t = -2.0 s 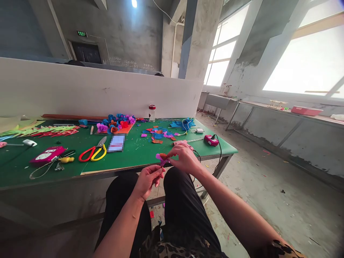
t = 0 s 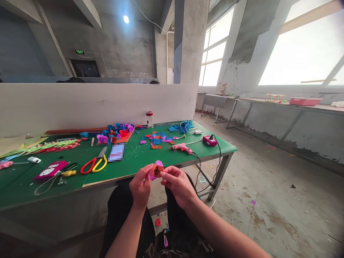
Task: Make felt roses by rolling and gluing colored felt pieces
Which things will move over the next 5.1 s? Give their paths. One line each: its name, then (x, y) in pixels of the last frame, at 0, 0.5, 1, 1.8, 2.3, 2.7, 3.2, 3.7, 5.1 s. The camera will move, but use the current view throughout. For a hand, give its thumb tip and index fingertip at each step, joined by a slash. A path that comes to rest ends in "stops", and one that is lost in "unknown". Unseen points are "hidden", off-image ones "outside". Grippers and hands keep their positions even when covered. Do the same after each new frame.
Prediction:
brown and purple felt rose on a stem: (157, 171) (156, 171) (156, 171) (157, 170) (156, 170) (158, 171) (151, 168) (149, 164) (141, 137)
left hand: (148, 173)/(153, 167) (151, 174)/(155, 168) (151, 174)/(155, 168) (150, 174)/(155, 169) (151, 174)/(155, 169) (153, 173)/(157, 169) (152, 170)/(153, 168) (152, 170)/(152, 168) (141, 140)/(141, 141)
right hand: (161, 173)/(165, 175) (161, 173)/(166, 175) (160, 174)/(163, 169) (157, 176)/(158, 177) (167, 166)/(167, 169) (161, 163)/(163, 171) (172, 156)/(169, 161) (150, 174)/(150, 167) (152, 148)/(151, 148)

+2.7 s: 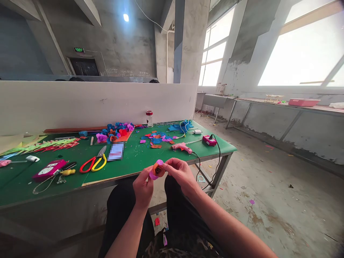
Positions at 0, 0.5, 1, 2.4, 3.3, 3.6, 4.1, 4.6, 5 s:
brown and purple felt rose on a stem: (158, 170) (151, 168) (149, 163) (141, 137) (142, 128) (134, 132) (133, 133) (142, 133) (143, 136)
blue felt petal: hidden hidden hidden hidden hidden hidden (161, 137) (157, 133) (151, 145)
left hand: (153, 172)/(157, 168) (152, 170)/(153, 167) (152, 169)/(152, 167) (141, 139)/(141, 140) (148, 135)/(147, 136) (147, 136)/(145, 137) (145, 137)/(144, 138) (155, 135)/(153, 140) (153, 145)/(149, 147)
right hand: (161, 163)/(164, 170) (173, 155)/(169, 160) (150, 173)/(150, 167) (152, 147)/(151, 147) (169, 134)/(169, 136) (160, 140)/(160, 140) (162, 136)/(163, 137) (157, 136)/(161, 139) (159, 146)/(160, 147)

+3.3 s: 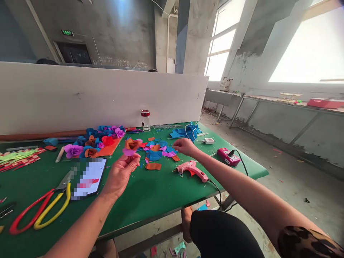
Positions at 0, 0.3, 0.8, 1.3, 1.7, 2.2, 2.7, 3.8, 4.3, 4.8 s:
brown and purple felt rose on a stem: (131, 147) (116, 153) (116, 153) (129, 157) (133, 158) (138, 155) (133, 148) hidden (123, 149) hidden
blue felt petal: hidden hidden (161, 150) (156, 156) (146, 173) (145, 175) hidden hidden (137, 159) (141, 170)
blue felt petal: hidden hidden hidden hidden hidden hidden (160, 140) (148, 160) (150, 160) (153, 161)
left hand: (141, 159)/(140, 158) (139, 159)/(136, 160) (136, 160)/(134, 162) (153, 163)/(150, 166) (150, 174)/(143, 174) (148, 172)/(142, 171) (146, 158)/(142, 156) unknown
right hand: (174, 147)/(173, 149) (160, 153)/(159, 153) (163, 150)/(164, 150) (156, 164)/(162, 164) (160, 178)/(161, 176) (168, 141)/(167, 142) (158, 140)/(161, 139) (144, 168)/(150, 163) (145, 166)/(151, 163) (150, 157)/(150, 152)

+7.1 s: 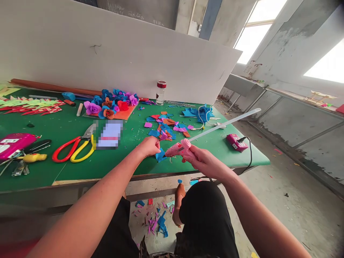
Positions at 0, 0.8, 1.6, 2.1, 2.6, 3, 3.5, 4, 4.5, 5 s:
right hand: (184, 156)/(183, 158) (180, 157)/(179, 158) (179, 156)/(179, 158) (179, 156)/(175, 153) (179, 155)/(181, 158) stops

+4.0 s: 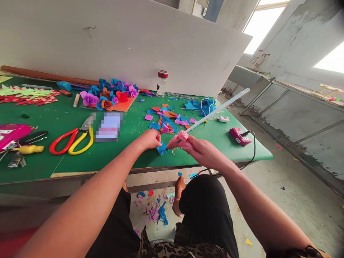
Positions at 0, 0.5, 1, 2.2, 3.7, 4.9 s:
brown and purple felt rose on a stem: hidden hidden hidden hidden (155, 101) (143, 122)
blue felt petal: (162, 148) (162, 149) (161, 148) (160, 147) (174, 109) (173, 106)
pink hot glue gun: (180, 140) (182, 139) (177, 142) (192, 139) (200, 139) (200, 139)
left hand: (157, 146)/(158, 145) (157, 146)/(159, 145) (157, 146)/(158, 144) (164, 145)/(158, 142) (156, 115)/(154, 119) (152, 128)/(146, 133)

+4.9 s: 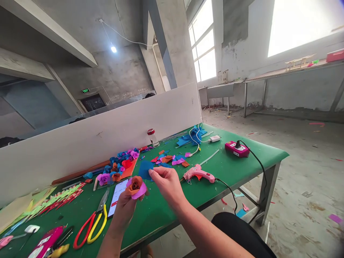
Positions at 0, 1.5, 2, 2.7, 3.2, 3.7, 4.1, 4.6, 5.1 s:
brown and purple felt rose on a stem: (136, 187) (149, 176) (149, 176) (149, 176) (147, 177) (148, 174) (149, 174) (152, 177) (148, 179)
blue felt petal: (146, 170) (155, 180) (155, 182) hidden hidden hidden hidden hidden (144, 186)
left hand: (143, 190)/(143, 194) (152, 186)/(155, 189) (152, 186)/(155, 190) (152, 186)/(156, 190) (150, 186)/(154, 194) (152, 184)/(155, 191) (153, 184)/(156, 193) (154, 187)/(157, 192) (147, 184)/(150, 182)
right hand: (151, 171)/(160, 182) (157, 175)/(160, 184) (156, 175)/(158, 185) (155, 177)/(155, 185) (151, 178)/(152, 187) (152, 182)/(152, 185) (147, 185)/(149, 184) (148, 188)/(149, 182) (144, 191)/(146, 183)

